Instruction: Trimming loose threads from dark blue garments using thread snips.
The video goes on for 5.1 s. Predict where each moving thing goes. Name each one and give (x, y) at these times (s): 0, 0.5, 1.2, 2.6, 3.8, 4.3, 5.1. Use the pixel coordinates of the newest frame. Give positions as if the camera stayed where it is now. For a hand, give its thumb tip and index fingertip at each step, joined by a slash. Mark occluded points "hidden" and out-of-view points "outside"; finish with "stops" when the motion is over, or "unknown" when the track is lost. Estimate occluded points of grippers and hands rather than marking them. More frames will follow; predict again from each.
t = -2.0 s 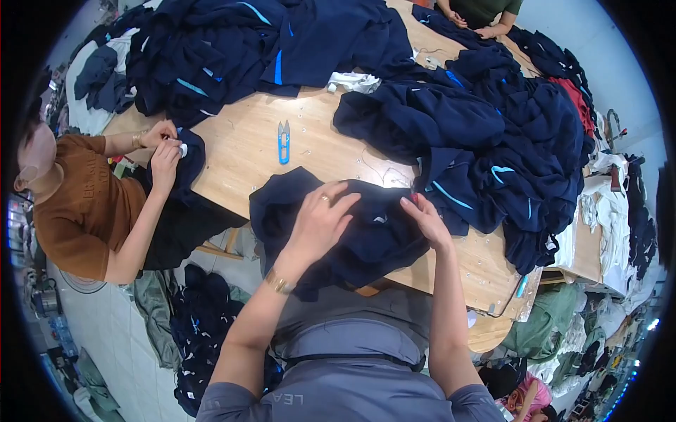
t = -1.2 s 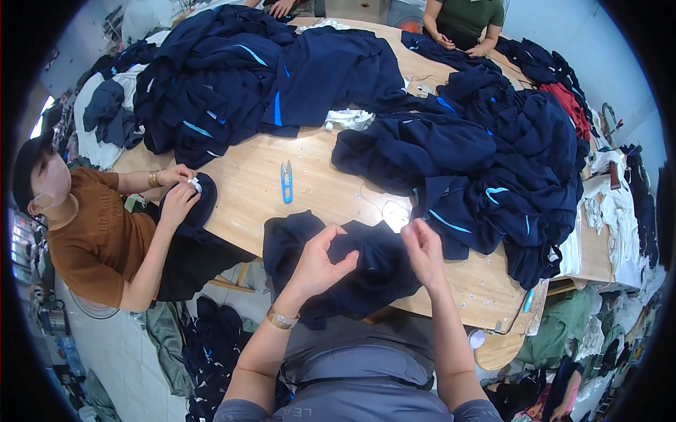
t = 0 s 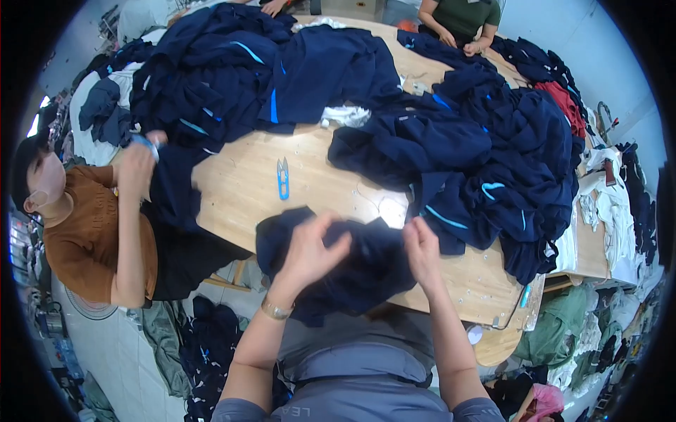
dark navy garment with blue trim: (338, 264) (328, 246) (340, 242) (332, 244) (328, 251) stops
red thread snips: (412, 214) (411, 223) (432, 232) (383, 249) (392, 257) (378, 274) (372, 273)
left hand: (346, 240)/(339, 226) (337, 257)/(360, 292) (322, 258)/(332, 248) (341, 267)/(335, 270) (346, 273)/(346, 268) (344, 277)/(347, 272) (342, 273)/(341, 269)
right hand: (403, 226)/(405, 234) (390, 225)/(413, 234) (427, 243)/(421, 229) (363, 266)/(378, 264) (379, 267)/(389, 269) (371, 282)/(393, 278) (368, 282)/(387, 274)

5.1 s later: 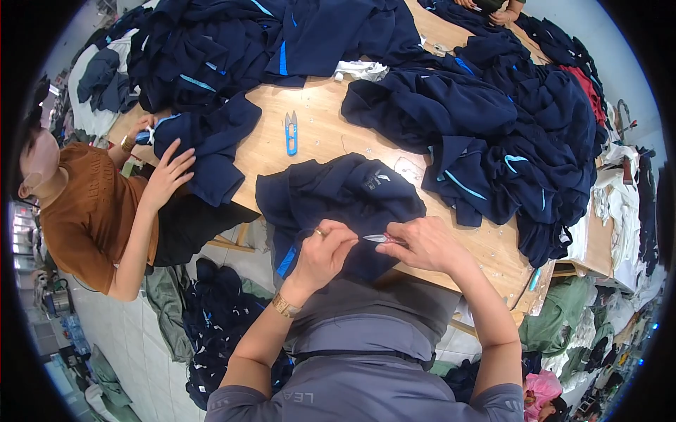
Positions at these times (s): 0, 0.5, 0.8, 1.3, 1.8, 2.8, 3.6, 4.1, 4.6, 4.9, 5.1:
red thread snips: (384, 239) (375, 244) (375, 246) (451, 204) (438, 208) (427, 209) (371, 214) (345, 229) (387, 218) (365, 227) (363, 230)
left hand: (353, 238)/(352, 234) (350, 235)/(349, 234) (347, 233)/(346, 232) (285, 194)/(270, 184) (277, 189)/(293, 175) (262, 210)/(258, 199) (288, 213)/(308, 206) (319, 223)/(315, 220) (318, 217)/(322, 208) (320, 215)/(330, 208) (324, 218)/(333, 208)
right hand: (381, 249)/(400, 242) (371, 257)/(389, 246) (373, 259)/(389, 248) (433, 204)/(440, 210) (420, 206)/(429, 216) (403, 215)/(421, 217) (345, 223)/(359, 209) (332, 228)/(343, 225) (371, 223)/(384, 225) (357, 237)/(380, 234) (357, 241)/(382, 236)

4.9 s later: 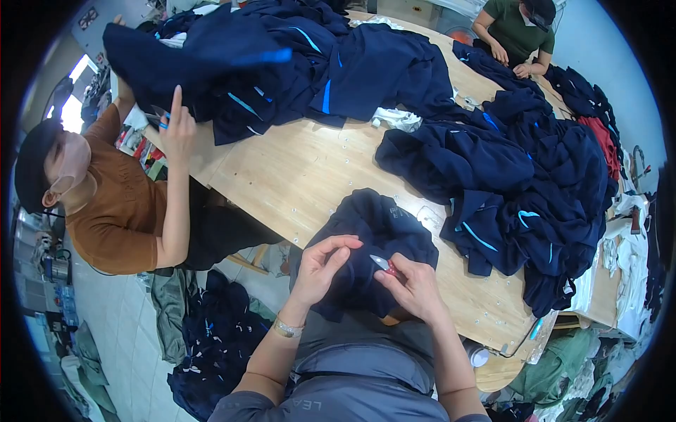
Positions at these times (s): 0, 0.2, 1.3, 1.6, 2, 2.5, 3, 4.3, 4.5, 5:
dark navy garment with blue trim: (368, 251) (368, 250) (368, 254) (369, 251) (370, 245) (364, 251) (419, 231) (372, 220) stops
red thread snips: (386, 266) (384, 268) (410, 290) (406, 279) (389, 254) (396, 215) (578, 93) (370, 284) (348, 299) (383, 293)
left hand: (347, 250)/(357, 245) (350, 253)/(360, 246) (309, 272)/(305, 267) (338, 281)/(339, 263) (349, 258)/(352, 261) (355, 245)/(364, 251) (343, 258)/(323, 221) (319, 305)/(300, 292) (312, 304)/(302, 298) (341, 311)/(338, 304)
right hand: (377, 274)/(397, 274) (377, 277)/(399, 276) (390, 287)/(406, 285) (397, 281)/(405, 272) (388, 256)/(396, 246) (377, 240)/(392, 211) (540, 119)/(552, 110) (357, 288)/(370, 281) (352, 304)/(357, 295) (368, 299)/(379, 299)

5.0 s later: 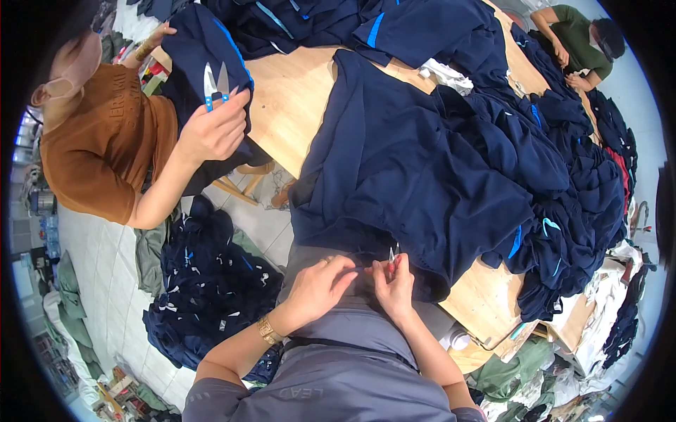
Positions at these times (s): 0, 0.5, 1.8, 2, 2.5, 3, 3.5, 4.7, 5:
dark navy garment with blue trim: (407, 179) (405, 178) (412, 190) (412, 189) (417, 185) (411, 175) (410, 184) (369, 189) (387, 195)
red thread snips: (393, 260) (381, 241) (521, 269) (529, 268) (503, 261) (402, 217) (391, 267) (451, 231) (485, 258)
left hand: (348, 274)/(346, 266) (333, 245)/(338, 232) (340, 270)/(326, 261) (361, 278)/(349, 261) (355, 244)/(357, 245) (378, 241)/(389, 242) (362, 218)/(369, 210) (398, 192)/(396, 177) (339, 188)/(348, 177)
right hand: (376, 263)/(388, 265) (366, 246)/(375, 244) (498, 255)/(504, 268) (508, 251)/(511, 266) (481, 248)/(487, 260) (398, 230)/(412, 225) (384, 276)/(400, 273) (432, 231)/(443, 240) (460, 264)/(465, 272)

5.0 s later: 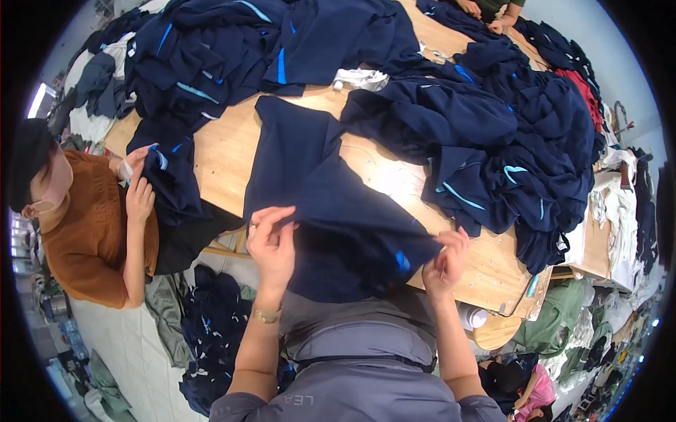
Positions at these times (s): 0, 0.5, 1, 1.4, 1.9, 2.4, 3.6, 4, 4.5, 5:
dark navy garment with blue trim: (333, 211) (320, 215) (320, 215) (324, 210) (325, 215) (317, 209) (317, 220) (319, 220) (321, 218) (331, 217)
red thread snips: (456, 232) (416, 279) (409, 229) (406, 226) (410, 227) (413, 221) (359, 249) (380, 235) (417, 230) (454, 244)
left hand: (289, 221)/(291, 209) (288, 257)/(287, 251) (319, 241)/(320, 234) (350, 233)/(344, 214) (266, 212)/(265, 211) (330, 218)/(322, 214) (337, 230)/(338, 223) (337, 230)/(338, 223) (338, 214)/(328, 203) (314, 142)/(308, 130)
right hand: (434, 247)/(439, 253) (402, 274)/(413, 280) (387, 234)/(404, 243) (385, 229)/(393, 235) (387, 230)/(396, 237) (387, 226)/(394, 232) (352, 260)/(378, 251) (365, 247)/(391, 243) (405, 228)/(414, 231) (436, 236)/(443, 240)

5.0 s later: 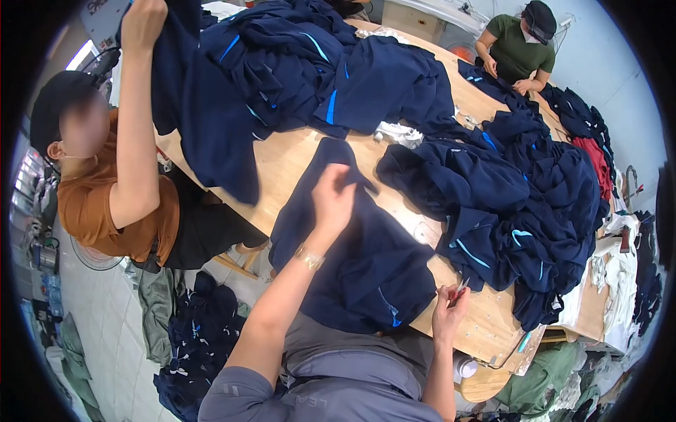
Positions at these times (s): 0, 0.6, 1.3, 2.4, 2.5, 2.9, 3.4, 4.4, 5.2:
dark navy garment with blue trim: (354, 253) (349, 261) (346, 259) (339, 261) (340, 261) (342, 259) (352, 261) (349, 261) (344, 258)
red thread snips: (458, 294) (434, 277) (358, 243) (354, 243) (374, 242) (459, 237) (564, 321) (459, 276) (431, 288)
left hand: (351, 183)/(348, 172) (316, 256)/(309, 240) (296, 231)/(297, 234) (291, 272)/(300, 256) (294, 268)/(299, 256) (290, 255)/(287, 254) (326, 253)/(317, 243) (354, 281)/(353, 274) (374, 282)/(380, 279)
right hand: (443, 286)/(448, 290) (418, 272)/(426, 277) (353, 256)/(360, 252) (342, 258)/(353, 251) (354, 253)/(365, 247) (429, 246)/(446, 246) (551, 314)/(554, 319) (435, 282)/(445, 281) (396, 290)/(416, 296)

